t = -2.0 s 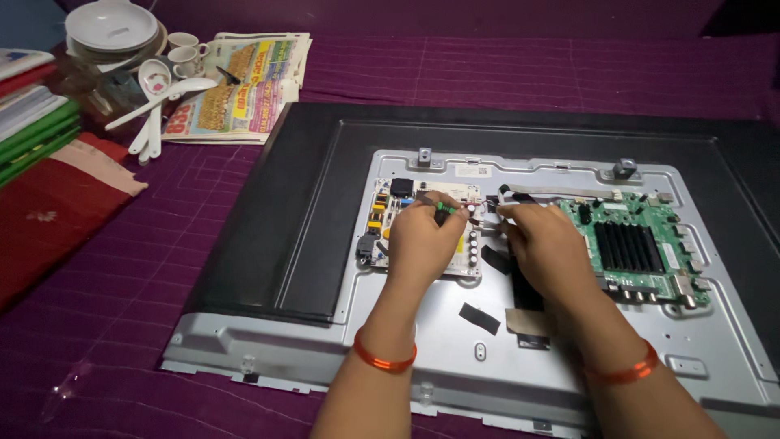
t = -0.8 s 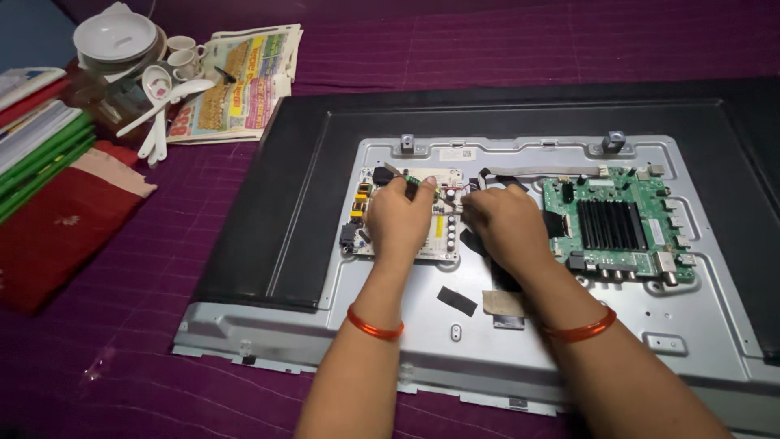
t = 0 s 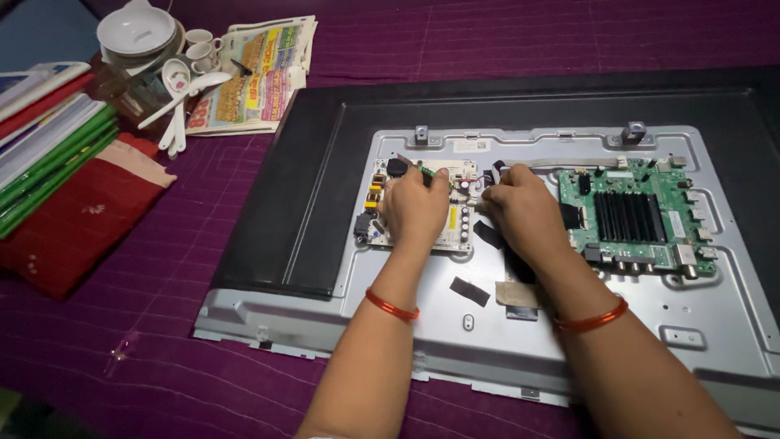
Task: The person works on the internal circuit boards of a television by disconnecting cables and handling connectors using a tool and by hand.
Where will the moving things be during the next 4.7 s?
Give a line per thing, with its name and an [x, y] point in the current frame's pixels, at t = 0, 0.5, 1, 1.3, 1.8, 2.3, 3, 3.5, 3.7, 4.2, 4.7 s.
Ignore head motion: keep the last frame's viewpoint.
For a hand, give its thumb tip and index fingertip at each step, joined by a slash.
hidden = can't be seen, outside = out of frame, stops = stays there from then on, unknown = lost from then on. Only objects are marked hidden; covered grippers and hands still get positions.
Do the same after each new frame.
small green-handled screwdriver: [428, 173] [427, 175] [416, 171] [415, 173] [410, 176] [415, 172] [439, 154] [433, 157] stops
left hand: [445, 172]/[427, 185] [446, 175]/[428, 188] [433, 165]/[422, 187] [435, 171]/[425, 191] [429, 171]/[424, 183] [429, 169]/[428, 173] [445, 146]/[439, 160] [437, 148]/[436, 156] [437, 150]/[435, 160] [441, 150]/[437, 159] [434, 148]/[436, 153]
right hand: [479, 209]/[486, 200] [488, 202]/[497, 201] [496, 207]/[497, 193] [504, 191]/[509, 184] [499, 198]/[503, 191] [475, 182]/[478, 165] [482, 180]/[479, 171] [482, 181]/[481, 174] [480, 182]/[479, 173] [488, 177]/[490, 171] [488, 181]/[490, 173]

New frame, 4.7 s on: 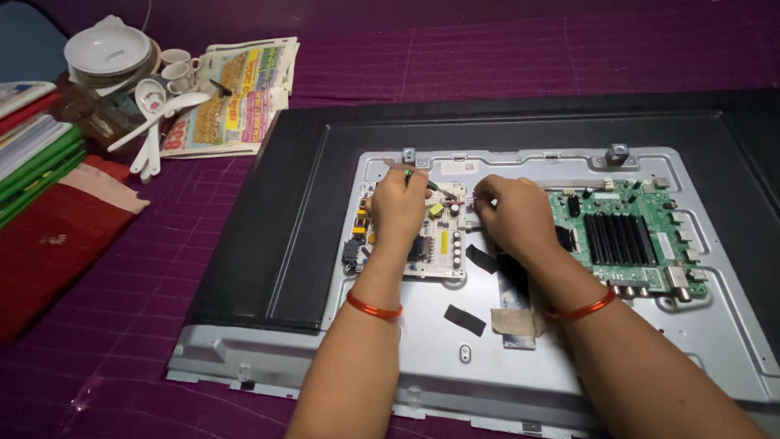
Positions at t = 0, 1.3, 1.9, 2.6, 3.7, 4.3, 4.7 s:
small green-handled screwdriver: [418, 178] [384, 231] [475, 275] [586, 244] [634, 206] [624, 210] [619, 217]
left hand: [423, 171]/[425, 176] [393, 231]/[400, 226] [461, 265]/[467, 269] [515, 244]/[519, 244] [544, 267]/[553, 230] [541, 267]/[552, 231] [541, 264]/[558, 227]
right hand: [478, 205]/[480, 196] [476, 207]/[469, 188] [501, 294]/[489, 259] [579, 253]/[568, 237] [609, 208]/[618, 206] [599, 216]/[601, 213] [600, 219]/[601, 218]

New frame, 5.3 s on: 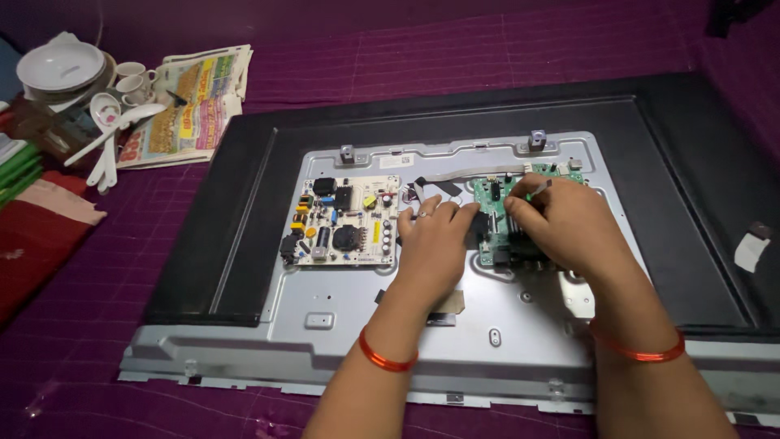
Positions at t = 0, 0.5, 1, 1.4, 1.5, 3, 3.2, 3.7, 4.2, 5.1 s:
left hand: [451, 232]/[475, 205] [455, 241]/[470, 205] [457, 259]/[470, 206] [459, 253]/[477, 216] [459, 250]/[475, 217] [464, 252]/[479, 217] [464, 253]/[479, 217] [465, 252]/[480, 216] [469, 254]/[487, 222] [470, 258]/[488, 231]

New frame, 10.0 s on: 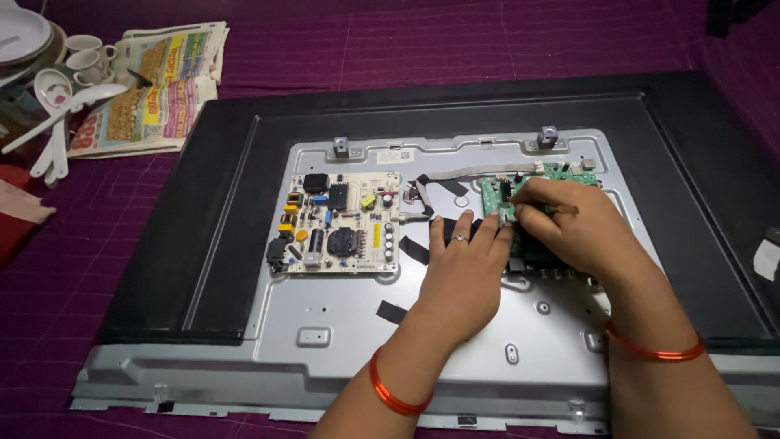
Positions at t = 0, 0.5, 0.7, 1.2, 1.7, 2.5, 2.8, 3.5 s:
right hand: [520, 212]/[516, 202] [519, 204]/[521, 188] [518, 206]/[514, 188] [510, 207]/[506, 186] [509, 209]/[508, 188] [506, 201]/[503, 184] [511, 206]/[508, 189] [514, 204]/[513, 193]

